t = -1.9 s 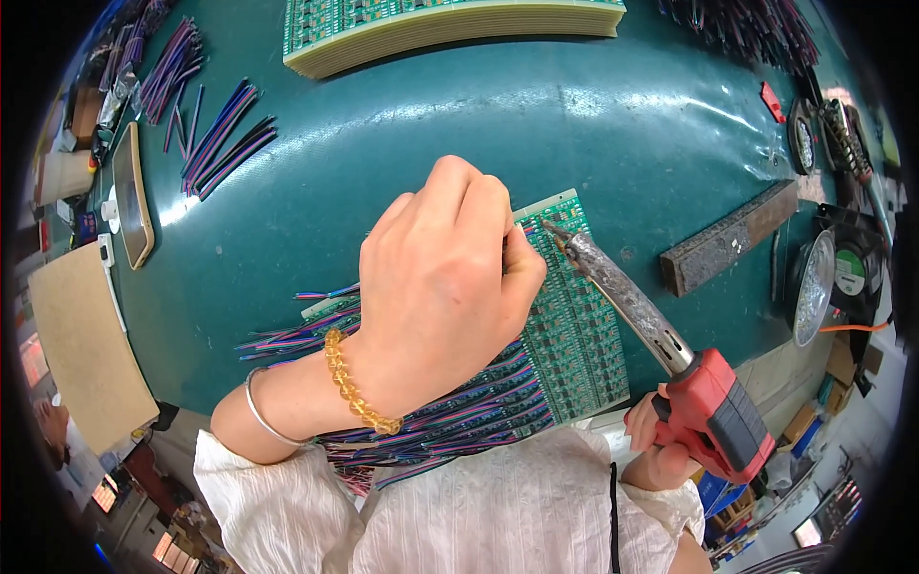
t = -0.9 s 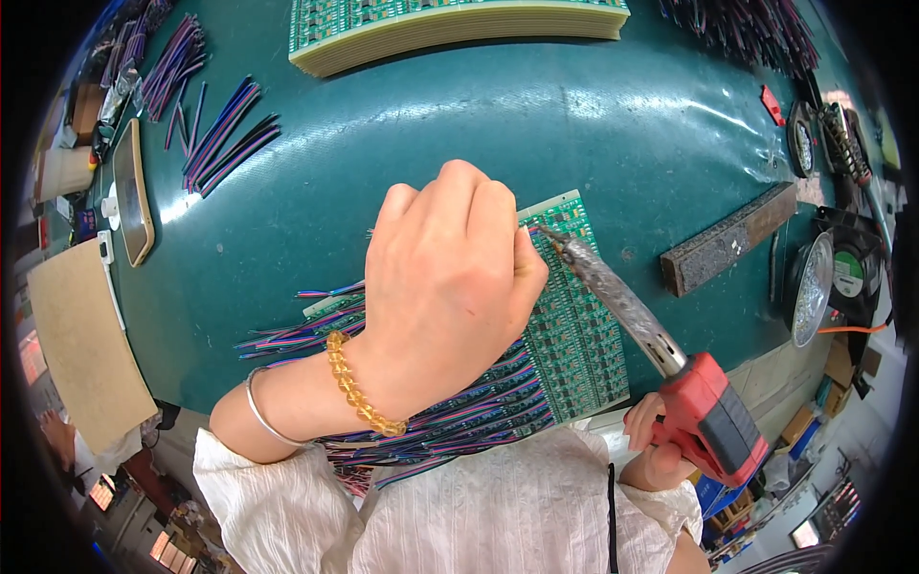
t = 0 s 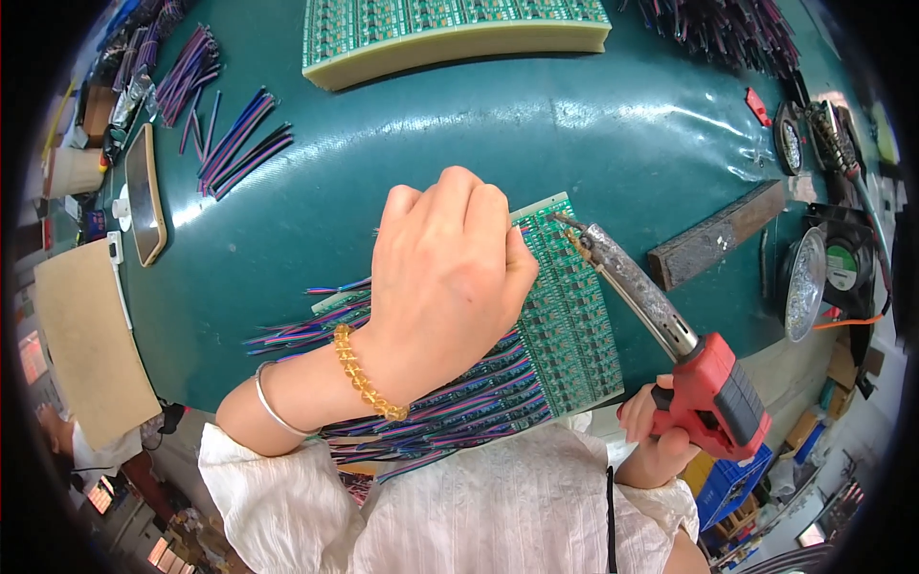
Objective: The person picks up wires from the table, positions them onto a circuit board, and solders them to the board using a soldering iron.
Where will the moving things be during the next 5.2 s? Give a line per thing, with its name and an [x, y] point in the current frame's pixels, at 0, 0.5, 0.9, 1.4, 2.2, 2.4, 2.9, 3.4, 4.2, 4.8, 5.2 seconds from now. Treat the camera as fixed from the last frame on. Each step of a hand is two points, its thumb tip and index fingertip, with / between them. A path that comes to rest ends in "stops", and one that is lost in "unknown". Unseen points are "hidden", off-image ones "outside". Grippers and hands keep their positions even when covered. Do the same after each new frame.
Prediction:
red soldering gun: [699, 366] [703, 324] [698, 308] [686, 295] [684, 318] [690, 314] [699, 290] [704, 303] [692, 328] [704, 306] [705, 316]
short pink, blue and black wire: hidden hidden hidden hidden hidden hidden hidden [378, 166] [495, 242] [515, 235] [518, 235]
left hand: [501, 235]/[495, 232] [388, 146]/[363, 135] [298, 131]/[292, 128] [280, 127]/[272, 132] [285, 121]/[277, 118] [286, 123]/[275, 124] [281, 122]/[275, 123] [373, 175]/[369, 165] [506, 249]/[496, 242] [525, 242]/[507, 237] [524, 240]/[510, 234]
right hand: [671, 453]/[660, 358] [684, 408]/[669, 334] [678, 363]/[675, 317] [655, 358]/[654, 311] [653, 388]/[662, 317] [651, 388]/[660, 314] [674, 358]/[674, 299] [666, 378]/[668, 311] [661, 412]/[663, 335] [681, 380]/[675, 315] [663, 391]/[671, 325]

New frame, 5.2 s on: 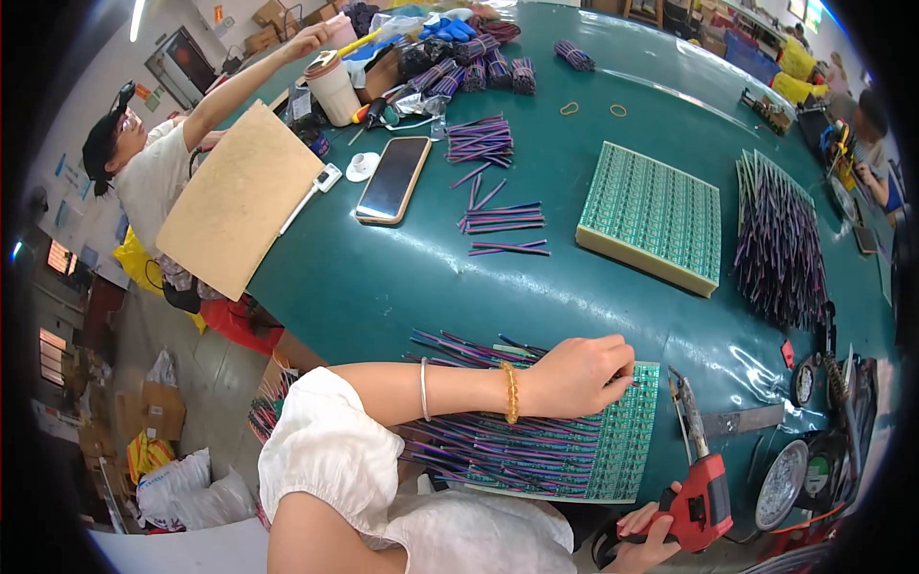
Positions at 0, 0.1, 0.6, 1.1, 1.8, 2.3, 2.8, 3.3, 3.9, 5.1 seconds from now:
red soldering gun: [705, 472] [705, 473] [695, 479] [710, 480] hidden hidden hidden [723, 481] [715, 515] [666, 508]
right hand: [660, 514]/[678, 480] [660, 515]/[678, 481] [656, 525]/[672, 485] [674, 523]/[684, 487] [679, 464]/[694, 424] [675, 440]/[686, 406] [668, 418]/[673, 390] [674, 508]/[692, 480] [670, 559]/[688, 510] [629, 546]/[638, 525]

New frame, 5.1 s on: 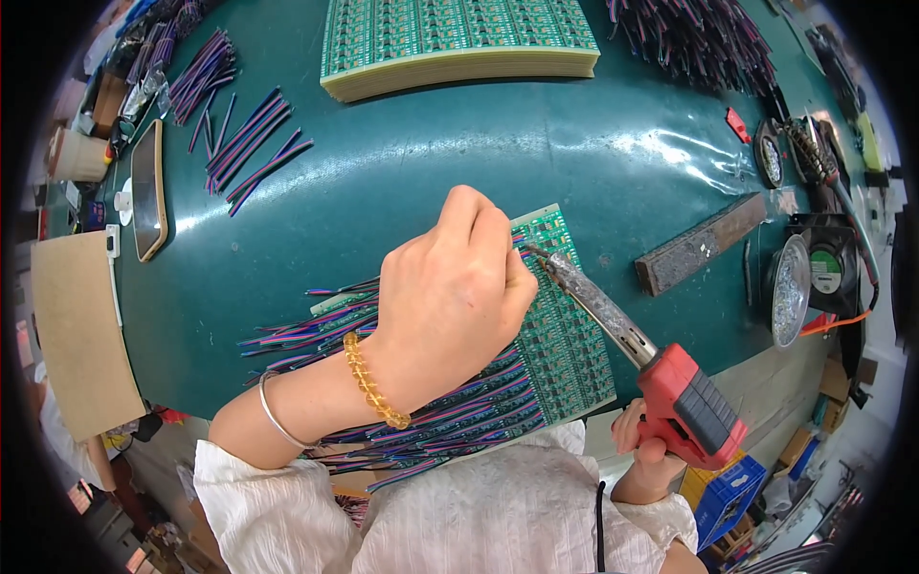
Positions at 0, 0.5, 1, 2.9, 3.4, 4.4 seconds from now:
red soldering gun: [662, 373] [671, 375] [664, 382] [675, 382] [708, 359] [704, 342]
right hand: [637, 448]/[638, 398] [649, 460]/[647, 384] [636, 460]/[640, 422] [662, 460]/[641, 414] [694, 440]/[669, 358] [686, 425]/[671, 348]

